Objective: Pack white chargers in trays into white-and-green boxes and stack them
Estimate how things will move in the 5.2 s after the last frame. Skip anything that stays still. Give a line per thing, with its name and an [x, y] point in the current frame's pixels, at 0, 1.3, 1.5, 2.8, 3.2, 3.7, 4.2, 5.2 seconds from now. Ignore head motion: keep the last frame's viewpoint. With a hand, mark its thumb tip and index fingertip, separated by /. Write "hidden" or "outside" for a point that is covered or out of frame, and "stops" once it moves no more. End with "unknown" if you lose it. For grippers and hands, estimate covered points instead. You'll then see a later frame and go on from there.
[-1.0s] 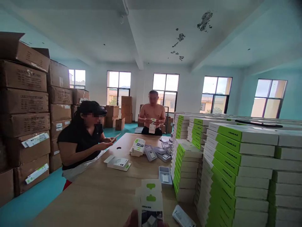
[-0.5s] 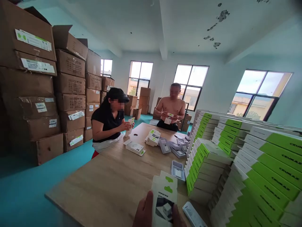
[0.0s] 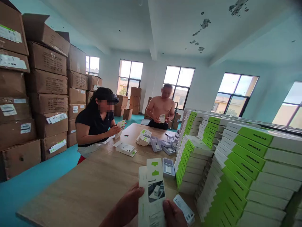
white-and-green box: [152, 194] [155, 194] [154, 203] [161, 207] [161, 205] [159, 205] [159, 192] [155, 186]
left hand: [147, 186]/[157, 187] [150, 207]/[163, 199] [150, 206]/[158, 195] [153, 208]/[169, 205] [155, 212]/[158, 208] [155, 213]/[157, 207] [144, 197]/[151, 189] [148, 185]/[151, 170]

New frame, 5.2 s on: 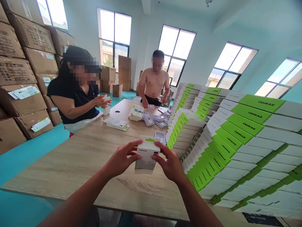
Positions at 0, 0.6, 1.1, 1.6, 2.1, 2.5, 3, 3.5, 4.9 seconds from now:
white-and-green box: [147, 155] [144, 182] [138, 147] [138, 145] [133, 139] [125, 138] [124, 136] [138, 146] [144, 197]
plastic tray with white charger: [160, 136] [160, 136] [160, 136] [160, 136] [159, 137] [132, 158] [125, 165] [153, 154] hidden
left hand: [140, 155]/[143, 142] [135, 167]/[145, 164] [138, 150]/[137, 143] [134, 148]/[137, 142] [131, 143]/[131, 136] [127, 140]/[127, 133] [124, 140]/[125, 132] [130, 148]/[135, 141] [133, 207]/[135, 202]
right hand: [153, 156]/[153, 144] [157, 164]/[154, 164] [172, 167]/[170, 170] [146, 144]/[143, 151] [150, 144]/[152, 140] [141, 168]/[136, 146] [131, 173]/[129, 160] [152, 161]/[157, 146] [154, 208]/[152, 206]

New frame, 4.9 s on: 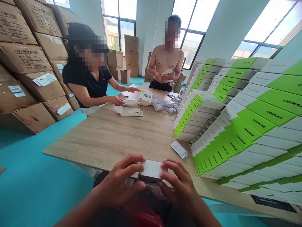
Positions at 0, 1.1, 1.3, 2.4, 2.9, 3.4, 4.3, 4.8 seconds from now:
white-and-green box: [152, 170] [169, 156] [193, 113] [210, 89] [209, 91] stops
white-and-green box: hidden [139, 117] [139, 117] [139, 117] [139, 117] [151, 123] [153, 135] [146, 134]
left hand: [142, 177]/[144, 173] [153, 160]/[154, 141] [171, 106]/[167, 97] unknown
right hand: [162, 180]/[160, 178] [179, 163]/[179, 153] [200, 133]/[197, 124] [194, 116]/[204, 106] [188, 128]/[193, 120] [160, 159]/[161, 146] [154, 137]/[150, 140] [178, 154]/[176, 153]

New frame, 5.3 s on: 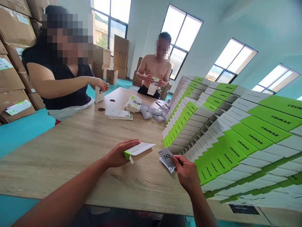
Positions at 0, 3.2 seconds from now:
white-and-green box: [139, 151] [105, 156]
left hand: [136, 157]/[141, 143] [110, 167]/[113, 137]
right hand: [172, 156]/[169, 160] [136, 178]/[132, 151]

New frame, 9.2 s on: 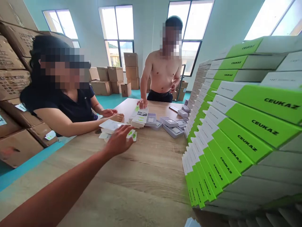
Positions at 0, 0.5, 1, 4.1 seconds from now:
white-and-green box: [115, 127] [108, 130] hidden hidden
left hand: [134, 140]/[136, 131] [124, 138]/[126, 128] unknown

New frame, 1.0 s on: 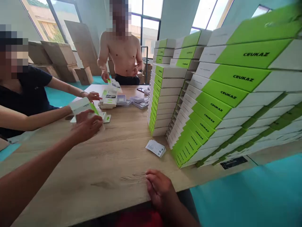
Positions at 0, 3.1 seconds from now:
right hand: [148, 180]/[143, 177] [134, 157]/[122, 137]

